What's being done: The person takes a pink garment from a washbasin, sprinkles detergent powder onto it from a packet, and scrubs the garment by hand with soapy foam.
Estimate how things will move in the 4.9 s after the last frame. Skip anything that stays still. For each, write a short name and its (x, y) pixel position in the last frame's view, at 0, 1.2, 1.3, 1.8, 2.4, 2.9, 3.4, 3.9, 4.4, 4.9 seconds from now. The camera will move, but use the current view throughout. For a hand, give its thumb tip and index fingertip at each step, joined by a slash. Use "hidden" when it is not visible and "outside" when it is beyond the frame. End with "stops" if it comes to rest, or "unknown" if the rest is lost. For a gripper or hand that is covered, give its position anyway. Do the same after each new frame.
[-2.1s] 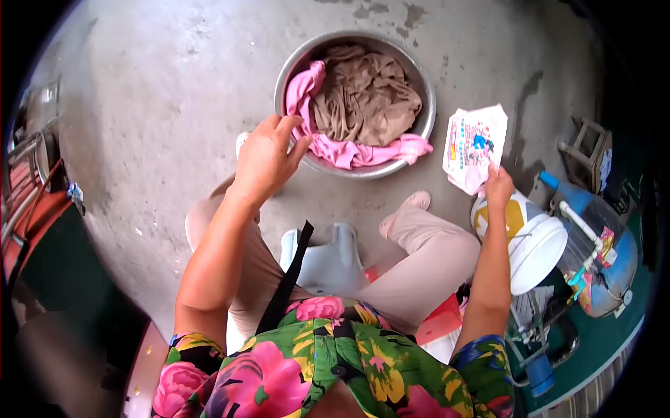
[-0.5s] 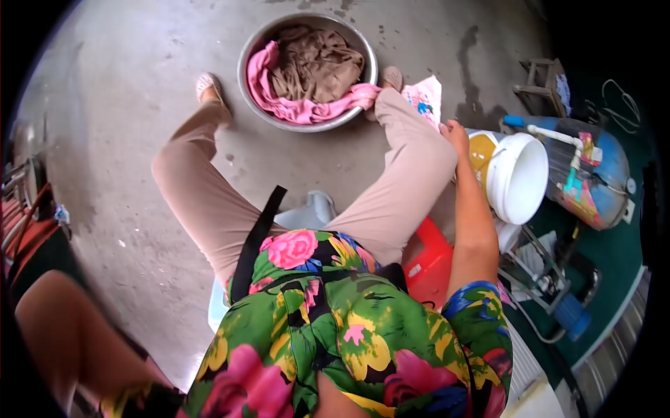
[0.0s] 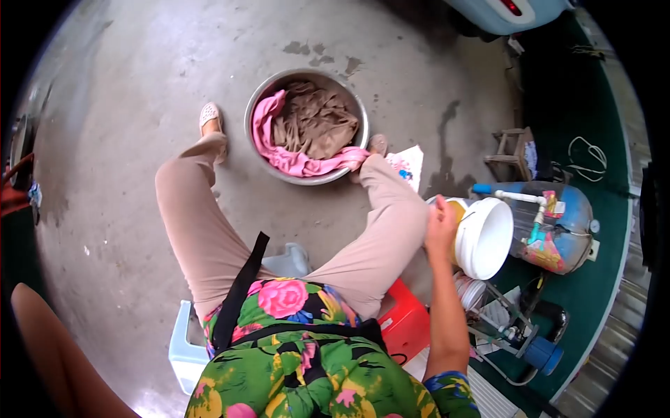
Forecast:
pink garment: (288, 159) (288, 159) (288, 159) (288, 159) (288, 159) (288, 159) (288, 159) (293, 156) (323, 119) (298, 127)
brown garment: (314, 120) (314, 120) (314, 120) (314, 120) (314, 120) (301, 102) (316, 100) (301, 41) (277, 97) (278, 106)
left hand: (222, 239)/(231, 213) (217, 270)/(214, 266) (219, 267)/(217, 264) (241, 251)/(243, 250) (285, 128)/(290, 134) (273, 106)/(288, 111) (308, 108)/(320, 101) (286, 60)/(288, 55) (290, 131)/(288, 117) (291, 136)/(291, 140)
right hand: (431, 210)/(438, 199) (352, 270)/(354, 267) (354, 273)/(357, 270) (323, 255)/(324, 252) (339, 126)/(350, 108) (293, 121)/(287, 120) (326, 99)/(321, 100) (302, 148)/(303, 144) (333, 133)/(339, 123) (298, 135)/(297, 131)

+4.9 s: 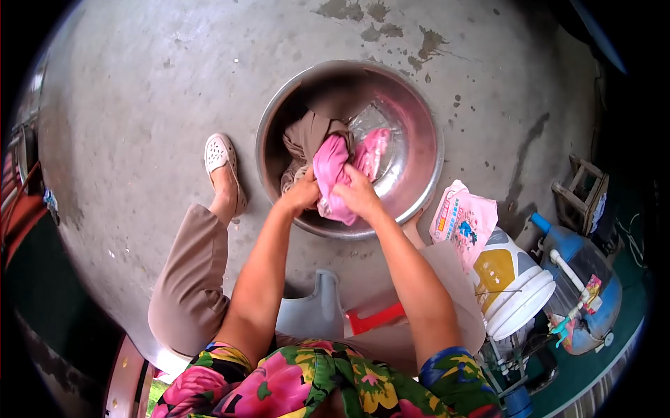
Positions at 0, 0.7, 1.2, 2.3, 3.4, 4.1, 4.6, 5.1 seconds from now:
pink garment: (338, 176) (360, 140) (342, 165) (361, 126) (349, 116) (340, 158) (346, 175) (331, 192)
brown garment: (306, 144) (330, 187) (330, 200) (330, 200) (330, 200) (330, 200) (383, 162) (333, 143)
left hand: (327, 178)/(329, 174) (326, 168)/(317, 163) (314, 142)/(322, 122) (331, 159)/(331, 147) (295, 138)/(283, 140) (309, 164)/(290, 148) (311, 136)/(342, 150) (303, 142)/(312, 144)
right hand: (338, 187)/(338, 173) (373, 145)/(388, 131) (394, 179)/(388, 167) (380, 145)/(399, 126) (367, 149)/(397, 128) (381, 197)/(384, 180) (365, 203)/(370, 177) (345, 165)/(353, 147)

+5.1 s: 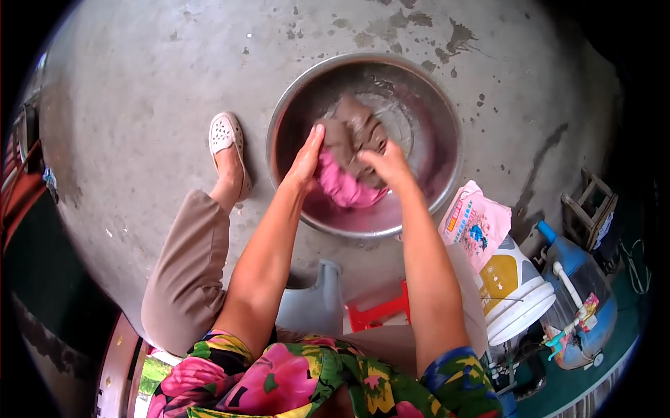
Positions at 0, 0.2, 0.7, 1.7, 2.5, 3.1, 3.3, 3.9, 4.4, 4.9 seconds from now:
pink garment: (343, 183) (315, 198) (324, 157) (409, 285) (420, 243) (402, 175) (395, 185) (406, 183) (433, 204) (479, 206)
brown garment: (354, 133) (359, 175) (363, 153) (340, 216) stops
left hand: (319, 128)/(326, 130) (316, 124)/(341, 140) (335, 143)/(323, 136) outside (383, 398)/(408, 373) (301, 251)/(291, 249) (143, 248)/(118, 247) (285, 305)/(323, 285) (353, 364)/(348, 279) (189, 381)/(194, 287)
right hand: (362, 156)/(371, 137) (382, 202)/(383, 165) (375, 163)/(382, 155) (471, 358)/(469, 347) (507, 294)/(526, 288) (530, 240)/(529, 231) (524, 291)/(541, 262) (571, 276)/(578, 268) (592, 317)/(581, 295) (585, 396)/(589, 378)

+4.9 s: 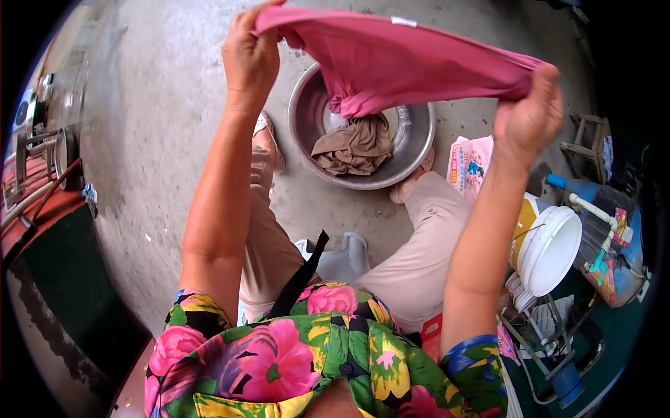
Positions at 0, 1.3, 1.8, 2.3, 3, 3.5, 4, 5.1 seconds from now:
pink garment: (393, 63) (361, 149) (364, 124) (358, 117) stops
pink detergent packet: (470, 167) (470, 167) (470, 167) (470, 167) (519, 180) (414, 227) (398, 181) (403, 183)
left hand: (271, 18)/(280, 6) (315, 120)/(352, 136) (365, 114)/(362, 105) (339, 144)/(339, 143) (365, 181)/(365, 174) (365, 198)/(383, 179) (363, 149)/(386, 155) (376, 166)/(387, 162)
right hand: (550, 74)/(536, 69) (371, 195)/(370, 183) (406, 186)/(394, 180) (489, 230)/(487, 227) (535, 195)/(531, 197) (489, 231)/(482, 209) (452, 213)/(454, 199) (455, 210)/(458, 199)

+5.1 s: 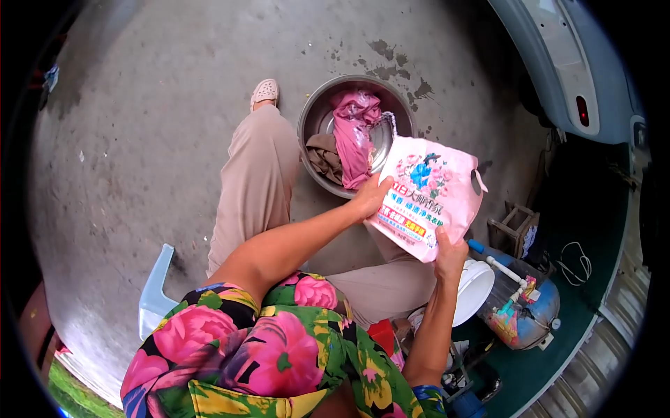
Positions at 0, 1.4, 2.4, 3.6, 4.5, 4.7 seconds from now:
pink detergent packet: (427, 196) (472, 244) (421, 284) (439, 197) stops
left hand: (391, 178)/(391, 179) (372, 155)/(371, 148) (360, 217)/(361, 208) (341, 159)/(344, 162) (324, 100)/(319, 107) (327, 94)/(336, 106)
right hand: (441, 228)/(440, 223) (476, 260)/(474, 257) (448, 256)/(445, 250) (393, 161)/(393, 154) (377, 96)/(374, 108) (351, 109)/(352, 106)

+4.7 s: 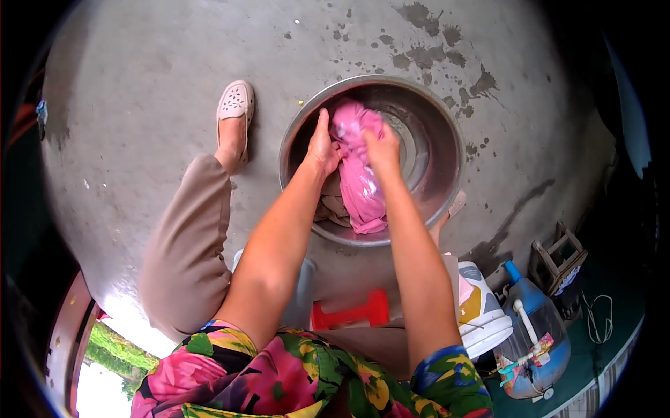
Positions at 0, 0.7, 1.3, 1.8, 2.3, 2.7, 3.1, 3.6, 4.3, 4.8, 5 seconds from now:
pink garment: (359, 162) (366, 177) (359, 163) (373, 150) (376, 174) (376, 180) (369, 181) (377, 170) (418, 147) (385, 151) (366, 150)
left hand: (322, 109)/(342, 118) (360, 134)/(369, 132) (324, 121)/(332, 125) (354, 118)/(375, 114) (366, 157)/(375, 148) (366, 145)/(377, 145) (366, 145)/(376, 145) (382, 134)/(387, 132) (355, 151)/(417, 172) (386, 163)/(392, 152) (366, 139)/(383, 141)
right hand: (362, 130)/(367, 121) (370, 128)/(380, 123) (372, 136)/(367, 130) (423, 121)/(386, 115) (380, 136)/(393, 132) (384, 138)/(389, 140) (378, 143)/(384, 142) (403, 135)/(397, 120) (458, 143)/(447, 123) (406, 137)/(409, 143) (353, 182)/(370, 165)

